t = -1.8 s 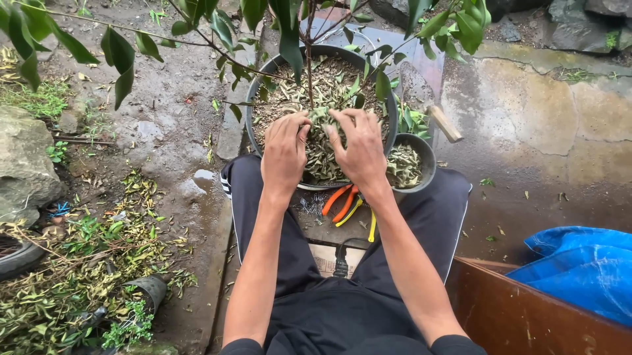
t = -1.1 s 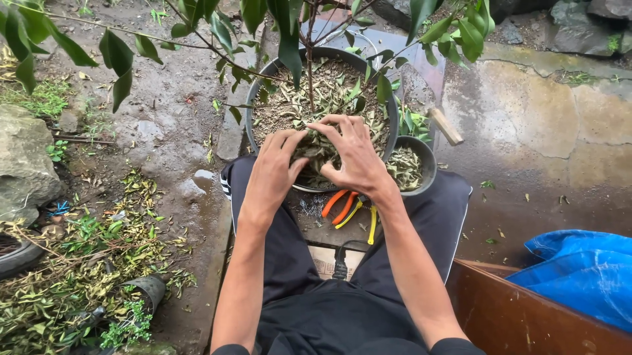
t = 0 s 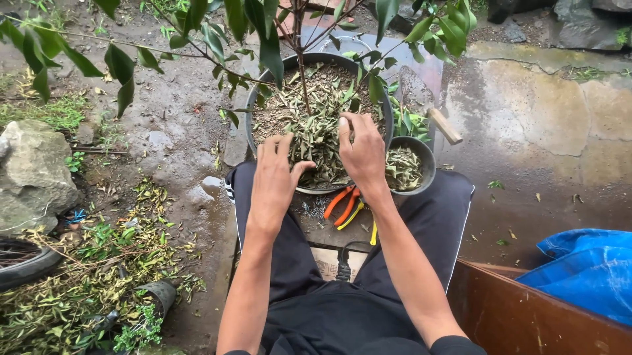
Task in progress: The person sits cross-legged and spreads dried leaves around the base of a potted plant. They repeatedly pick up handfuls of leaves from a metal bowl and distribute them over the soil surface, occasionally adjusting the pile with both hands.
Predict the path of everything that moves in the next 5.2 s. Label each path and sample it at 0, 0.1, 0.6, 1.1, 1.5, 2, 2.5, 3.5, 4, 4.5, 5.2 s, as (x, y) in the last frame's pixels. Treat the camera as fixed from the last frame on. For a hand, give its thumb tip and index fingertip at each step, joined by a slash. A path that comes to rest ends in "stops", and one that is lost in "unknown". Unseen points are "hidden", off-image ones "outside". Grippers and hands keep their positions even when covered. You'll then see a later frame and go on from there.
left hand: (314, 163)/(293, 132) (310, 160)/(300, 134) (305, 132)/(306, 119) (308, 131)/(313, 126) (308, 130)/(309, 124) (305, 129)/(307, 120) (307, 130)/(309, 123) (305, 130)/(307, 122) (306, 129)/(308, 121) (307, 129)/(308, 122) (301, 125)/(306, 124)
right hand: (341, 120)/(340, 116) (335, 124)/(332, 117) (319, 140)/(325, 111) (332, 128)/(325, 118) (328, 129)/(326, 120) (326, 135)/(332, 113) (367, 128)/(366, 117) (442, 267)/(435, 262) (445, 269)/(442, 276) (465, 242)/(465, 241) (337, 127)/(335, 119)

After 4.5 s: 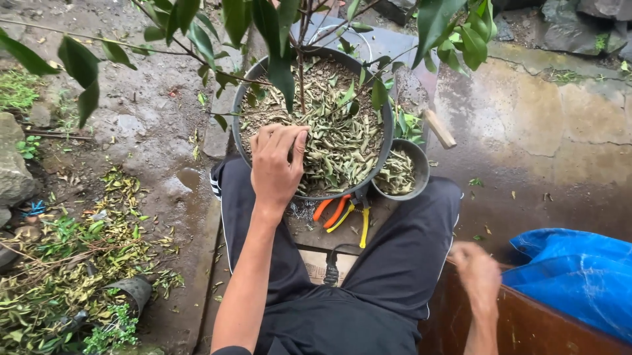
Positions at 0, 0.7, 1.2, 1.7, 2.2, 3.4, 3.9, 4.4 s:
bunch of dried leaves: (326, 150) (322, 151) (315, 151) stops
left hand: (306, 136)/(306, 128) (299, 132)/(304, 130) (293, 133)/(297, 119) (314, 185)/(285, 138) (304, 149)/(300, 131) (279, 125)/(284, 120) stops
right hand: (455, 249)/(455, 247) (337, 132)/(335, 124) (308, 162)/(314, 121) (330, 129)/(333, 112) (327, 137)/(322, 124) (330, 138)/(324, 123) unknown

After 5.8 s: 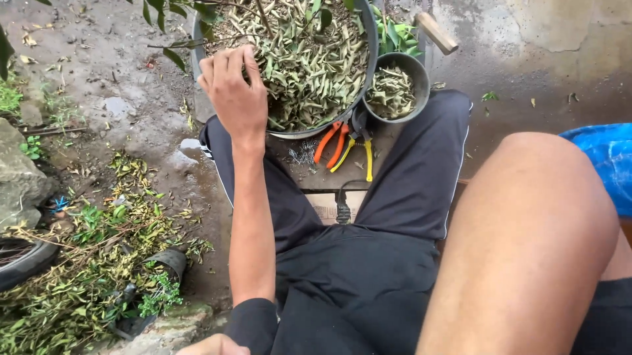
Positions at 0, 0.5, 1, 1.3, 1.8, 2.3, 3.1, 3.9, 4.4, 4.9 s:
bunch of dried leaves: (292, 81) (292, 81) (292, 81) (271, 87) (278, 88) (275, 87) (299, 90) (300, 84) stops
left hand: (252, 52)/(250, 52) (255, 52)/(255, 53) (249, 55)/(256, 53) (246, 55)/(254, 55) (246, 53)/(258, 60) (245, 52)/(258, 60) (294, 76)/(283, 61) (298, 88)/(290, 60) (305, 101)/(291, 68) (291, 79)/(284, 60)

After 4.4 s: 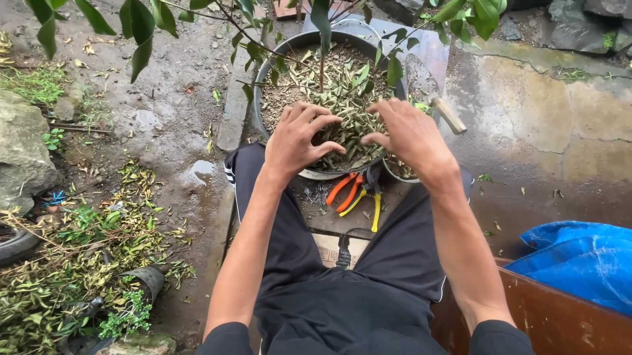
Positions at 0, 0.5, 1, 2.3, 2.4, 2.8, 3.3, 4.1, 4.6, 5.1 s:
bunch of dried leaves: (348, 130) (348, 130) (348, 130) (331, 135) (334, 134) (332, 133) (339, 131) (329, 131) (328, 132) (337, 133)
left hand: (344, 148)/(339, 119) (338, 128)/(335, 112) (336, 130)/(337, 107) (322, 114)/(325, 102) (325, 117)/(326, 103) (323, 162)/(318, 111) (328, 117)/(330, 109) (319, 105)/(322, 108) stops
right hand: (366, 139)/(372, 115) (361, 139)/(360, 119) (370, 154)/(370, 140) (327, 158)/(327, 112) (336, 147)/(332, 113) (344, 116)/(348, 92) (329, 143)/(335, 106) (330, 157)/(332, 150) (329, 150)/(331, 145) (361, 136)/(356, 134)

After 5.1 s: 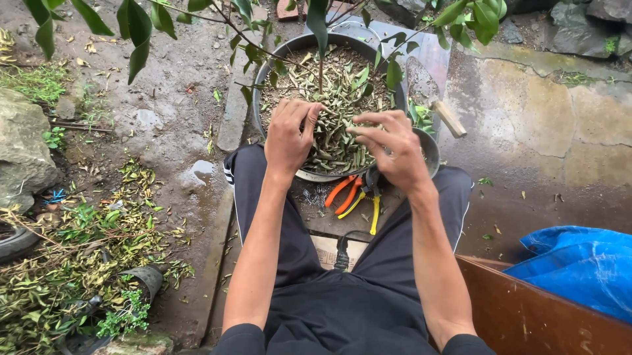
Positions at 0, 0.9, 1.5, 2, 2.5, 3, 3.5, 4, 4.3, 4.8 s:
bunch of dried leaves: (334, 133) (334, 133) (334, 133) (322, 133) (331, 130) (346, 137) stops
left hand: (318, 108)/(323, 110) (317, 110)/(323, 111) (320, 111)/(326, 113) (313, 106)/(320, 109) (317, 108)/(324, 113) (340, 129)/(336, 116) (335, 124)/(333, 118) (340, 126)/(339, 112) (340, 130)/(333, 128) (337, 125)/(334, 120)
right hand: (359, 139)/(355, 136) (421, 150)/(416, 142) (420, 141)/(416, 133) (327, 154)/(326, 143) (342, 111)/(342, 100) (346, 111)/(345, 103) (350, 112)/(351, 96) (377, 109)/(376, 97) (425, 128)/(426, 121) (419, 147)/(426, 144)

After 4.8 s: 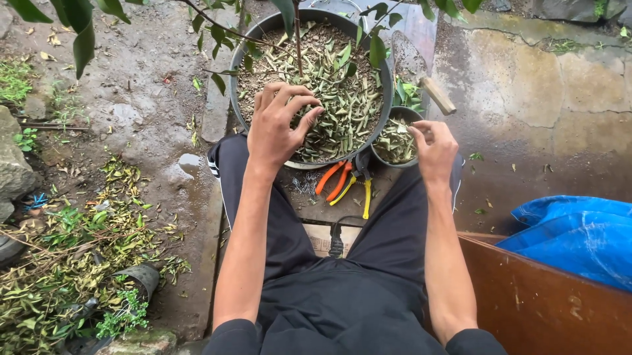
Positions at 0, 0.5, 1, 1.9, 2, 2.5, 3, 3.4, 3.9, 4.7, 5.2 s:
bunch of dried leaves: (332, 120) (332, 120) (332, 120) (303, 116) (304, 115) (317, 105) (302, 115) (299, 110) (311, 117) (321, 116) (333, 116)
left hand: (320, 109)/(316, 104) (318, 108)/(315, 105) (289, 93)/(299, 78) (285, 87)/(295, 81) (285, 87)/(294, 81) (290, 89)/(298, 88) (277, 84)/(289, 80) (264, 81)/(277, 82) (269, 80)/(283, 84) (313, 110)/(312, 94) (333, 146)/(326, 93)
right hand: (407, 127)/(415, 124) (416, 124)/(415, 120) (317, 138)/(318, 90) (307, 135)/(299, 103) (311, 131)/(303, 104) (320, 127)/(330, 91) (308, 123)/(304, 98) (295, 148)/(292, 136) (326, 111)/(333, 82) (326, 102)/(322, 77) (359, 87)/(341, 67)

